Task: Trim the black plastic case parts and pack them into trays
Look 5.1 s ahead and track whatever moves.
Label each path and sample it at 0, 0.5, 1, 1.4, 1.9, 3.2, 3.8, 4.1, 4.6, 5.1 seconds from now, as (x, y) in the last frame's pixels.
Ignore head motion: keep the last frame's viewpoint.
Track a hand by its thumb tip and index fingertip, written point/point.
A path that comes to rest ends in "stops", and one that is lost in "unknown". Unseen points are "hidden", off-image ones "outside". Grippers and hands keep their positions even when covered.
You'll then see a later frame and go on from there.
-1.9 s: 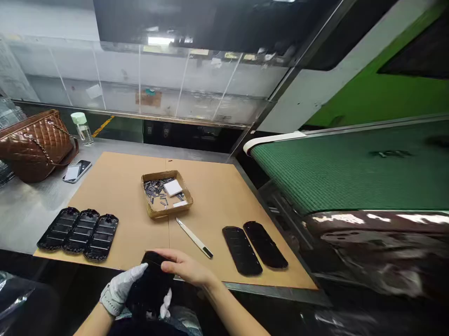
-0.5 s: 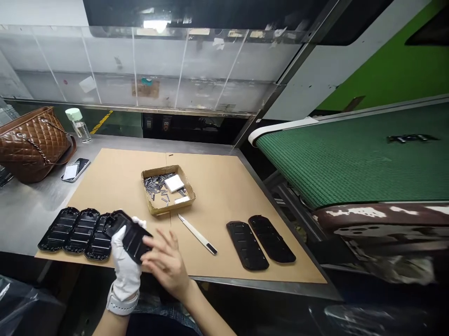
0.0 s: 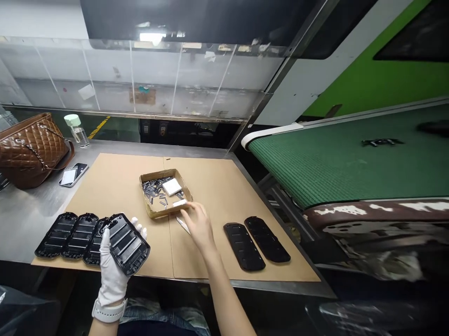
black plastic case part: (128, 245) (140, 247) (145, 256) (146, 256) (146, 257) (143, 250) (147, 262) stops
white trimming knife: (183, 224) (176, 240) (151, 240) (148, 237) (147, 238) (144, 238) (147, 250) (149, 251) (148, 249) (151, 247)
left hand: (112, 229)/(125, 216) (124, 233)/(141, 223) (134, 244)/(146, 232) (134, 245)/(144, 233) (139, 243)/(149, 233) (139, 235)/(147, 222) (128, 245)/(144, 229) (131, 247)/(145, 231) (129, 249)/(141, 231) (127, 244)/(146, 227)
right hand: (182, 207)/(182, 201) (177, 240)/(170, 227) (154, 246)/(146, 230) (154, 246)/(144, 230) (153, 247)/(144, 232) (147, 247)/(139, 228) (149, 253)/(140, 230) (150, 254)/(141, 232) (150, 250)/(140, 230) (154, 247)/(143, 229)

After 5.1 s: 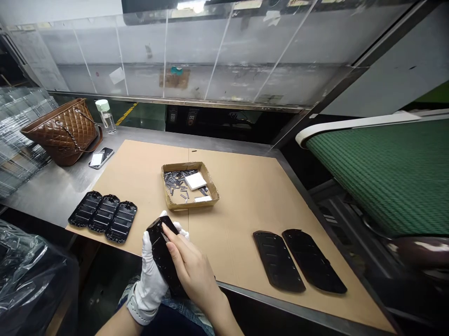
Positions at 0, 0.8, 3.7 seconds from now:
black plastic case part: (163, 254) hidden (141, 221)
white trimming knife: (168, 241) (203, 227) (203, 227)
white square pad: (196, 180) (196, 180) (187, 185)
right hand: (172, 242)/(161, 222) (194, 196)/(192, 189) (178, 185)/(186, 168)

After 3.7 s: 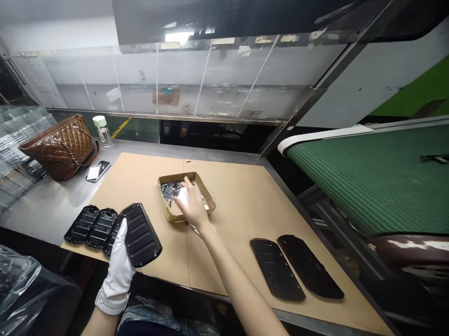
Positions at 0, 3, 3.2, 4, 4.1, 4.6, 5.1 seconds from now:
black plastic case part: (139, 235) (173, 256) (171, 266) (168, 264) (167, 264) (172, 280) (172, 282)
left hand: (127, 222)/(140, 216) (175, 263)/(168, 238) (181, 273)/(166, 270) (176, 268)/(171, 271) (172, 267)/(168, 271) (158, 273)/(156, 281) (155, 273)/(154, 281)

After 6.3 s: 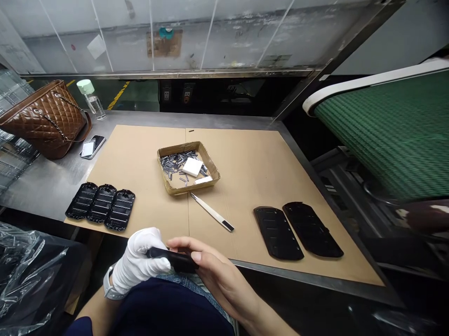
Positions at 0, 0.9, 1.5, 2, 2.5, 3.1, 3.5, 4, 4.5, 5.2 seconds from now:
black plastic case part: (173, 259) (174, 255) (171, 255) (178, 256) (178, 243) (180, 244) (182, 247) (188, 245) (190, 240) (205, 236)
left hand: (164, 262)/(164, 260) (180, 263)/(176, 258) (185, 263)/(178, 260) (170, 254)/(164, 256) (169, 240)/(168, 243) (167, 241)/(163, 246) (175, 246)/(165, 249) (181, 243)/(173, 244) (180, 240)/(176, 239) (193, 233)/(188, 230)
right hand: (188, 252)/(169, 244) (182, 247)/(168, 237) (179, 247)/(172, 240) (189, 232)/(181, 251) (181, 247)/(177, 238) (186, 245)/(183, 241) (189, 249)/(187, 246) (184, 250)/(175, 245) (172, 246)/(172, 237) (199, 233)/(210, 237)

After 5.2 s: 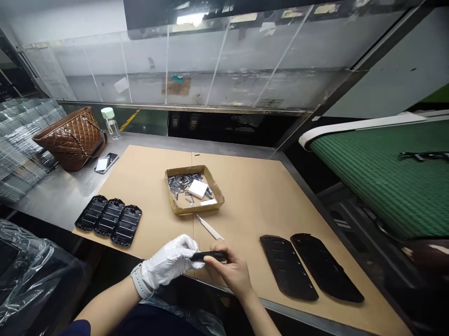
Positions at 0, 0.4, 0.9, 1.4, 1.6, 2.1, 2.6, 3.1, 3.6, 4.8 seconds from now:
black plastic case part: (209, 258) (208, 250) (189, 258) (188, 255) (190, 254) (194, 258) (209, 252) (191, 253) (242, 249) (261, 267)
left hand: (198, 252)/(193, 249) (199, 256)/(195, 238) (196, 257)/(201, 253) (188, 259)/(195, 264) (188, 258)/(191, 261) (191, 260)/(196, 265) (185, 236)/(194, 232) (180, 225)/(209, 235) (226, 255)/(227, 243) (258, 294)/(265, 266)
right hand: (204, 253)/(214, 260) (215, 242)/(216, 246) (201, 247)/(194, 243) (202, 241)/(198, 244) (204, 244)/(198, 240) (206, 247)/(205, 249) (229, 256)/(216, 250) (207, 287)/(209, 276) (245, 279)/(235, 255) outside

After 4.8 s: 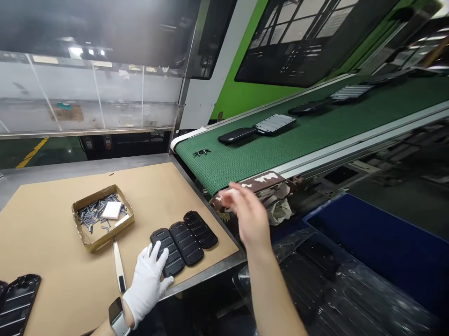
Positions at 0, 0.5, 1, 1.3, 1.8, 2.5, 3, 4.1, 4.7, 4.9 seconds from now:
white trimming knife: (119, 265) (119, 265) (119, 265) (119, 265) (119, 265) (119, 265) (119, 265) (91, 269) (59, 285) (59, 286)
black plastic case part: (238, 136) (227, 136) (121, 247) (111, 258) (113, 257) (84, 285) (68, 288) (74, 292) (74, 303) (77, 303)
left hand: (168, 277)/(167, 250) (151, 266)/(150, 250) (113, 238)/(122, 225) (110, 246)/(112, 237) (115, 246)/(119, 236) (68, 273)/(84, 264) (48, 281)/(66, 263) (49, 281)/(75, 263) (49, 296)/(65, 274) (51, 298)/(66, 275)
right hand: (232, 186)/(226, 183) (220, 117)/(206, 120) (149, 202)/(144, 193) (188, 155)/(185, 156) (326, 212)/(346, 203) (91, 304)/(102, 279) (87, 286)/(82, 287) (98, 275)/(91, 260) (74, 295)/(63, 272) (73, 297)/(61, 273)

